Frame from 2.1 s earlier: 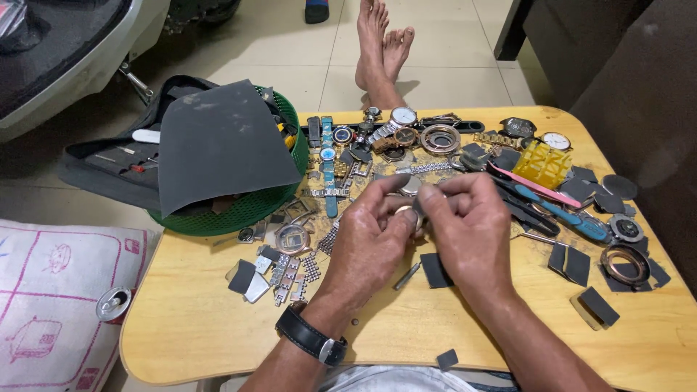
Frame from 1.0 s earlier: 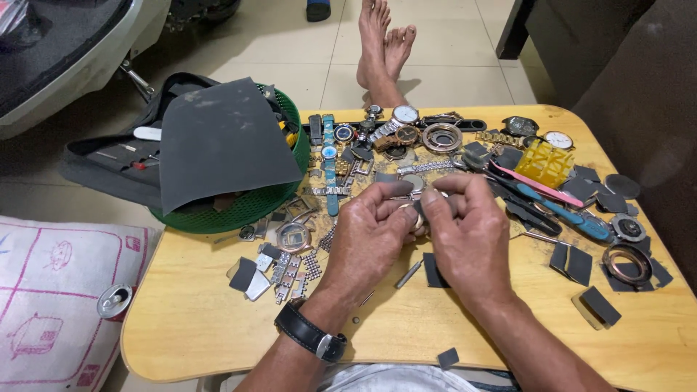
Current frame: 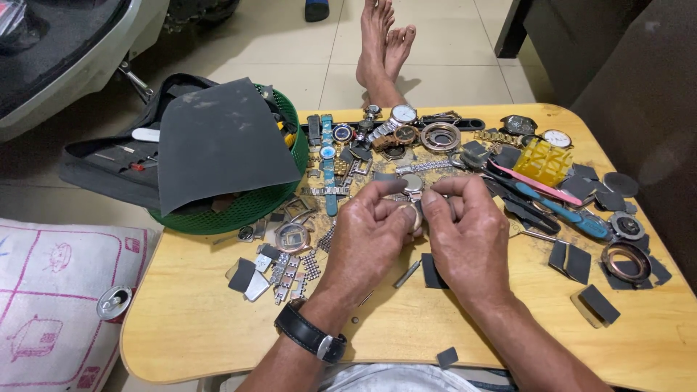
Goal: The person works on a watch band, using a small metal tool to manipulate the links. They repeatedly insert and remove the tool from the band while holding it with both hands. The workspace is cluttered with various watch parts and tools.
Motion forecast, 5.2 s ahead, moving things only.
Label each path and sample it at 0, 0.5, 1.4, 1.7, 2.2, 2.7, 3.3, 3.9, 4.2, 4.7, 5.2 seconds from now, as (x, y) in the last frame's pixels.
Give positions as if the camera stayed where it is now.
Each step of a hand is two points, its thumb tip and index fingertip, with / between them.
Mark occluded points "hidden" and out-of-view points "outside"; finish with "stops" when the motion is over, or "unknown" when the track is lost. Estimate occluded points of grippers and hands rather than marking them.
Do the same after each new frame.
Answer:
silver watch with metal link band: (415, 213) (414, 213) (417, 213) (415, 206) (415, 213) (414, 208) (416, 210) (409, 193) (414, 198) (409, 197) (404, 200)
right hand: (437, 195)/(439, 188) (431, 196)/(432, 190) (442, 189)/(441, 183) (443, 188)/(451, 175) (431, 197)/(440, 182) (426, 200)/(436, 188) (426, 196)/(435, 187) (420, 196)/(427, 186) (428, 185)/(435, 180) (419, 188)/(420, 181) (409, 189)/(413, 180)

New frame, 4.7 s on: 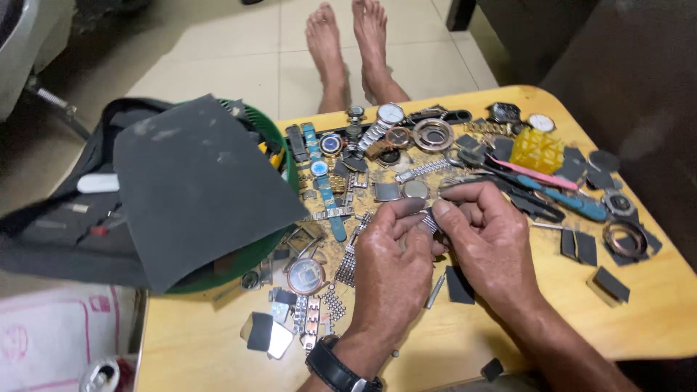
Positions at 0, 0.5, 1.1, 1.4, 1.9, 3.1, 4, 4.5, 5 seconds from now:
silver watch with metal link band: (429, 221) (424, 224) (436, 226) (440, 229) (451, 228) (438, 228) (445, 224) stops
left hand: (425, 233)/(426, 207) (419, 233)/(424, 203) (429, 234)/(432, 203) (439, 235)/(438, 197) (445, 243)/(447, 247) (435, 225)/(446, 242) (440, 227)/(446, 253) (441, 226)/(445, 255) (443, 233)/(447, 256)
right hand: (440, 212)/(441, 203) (429, 213)/(434, 202) (447, 214)/(458, 212) (452, 217)/(460, 215) (462, 212)/(473, 197) (449, 227)/(448, 210) (454, 214)/(460, 207) stops

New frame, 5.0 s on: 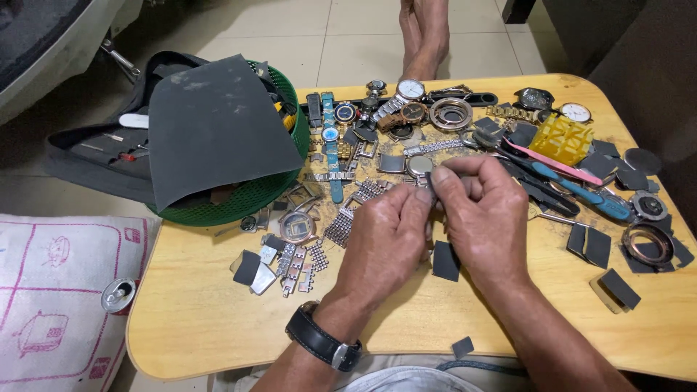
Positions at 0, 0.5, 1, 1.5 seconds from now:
left hand: (427, 199)/(433, 222) (420, 196)/(430, 216) (416, 205)/(428, 210) (415, 204)/(435, 207)
right hand: (438, 178)/(442, 170) (435, 179)/(441, 172) (427, 185)/(428, 179) (428, 187)/(434, 177)

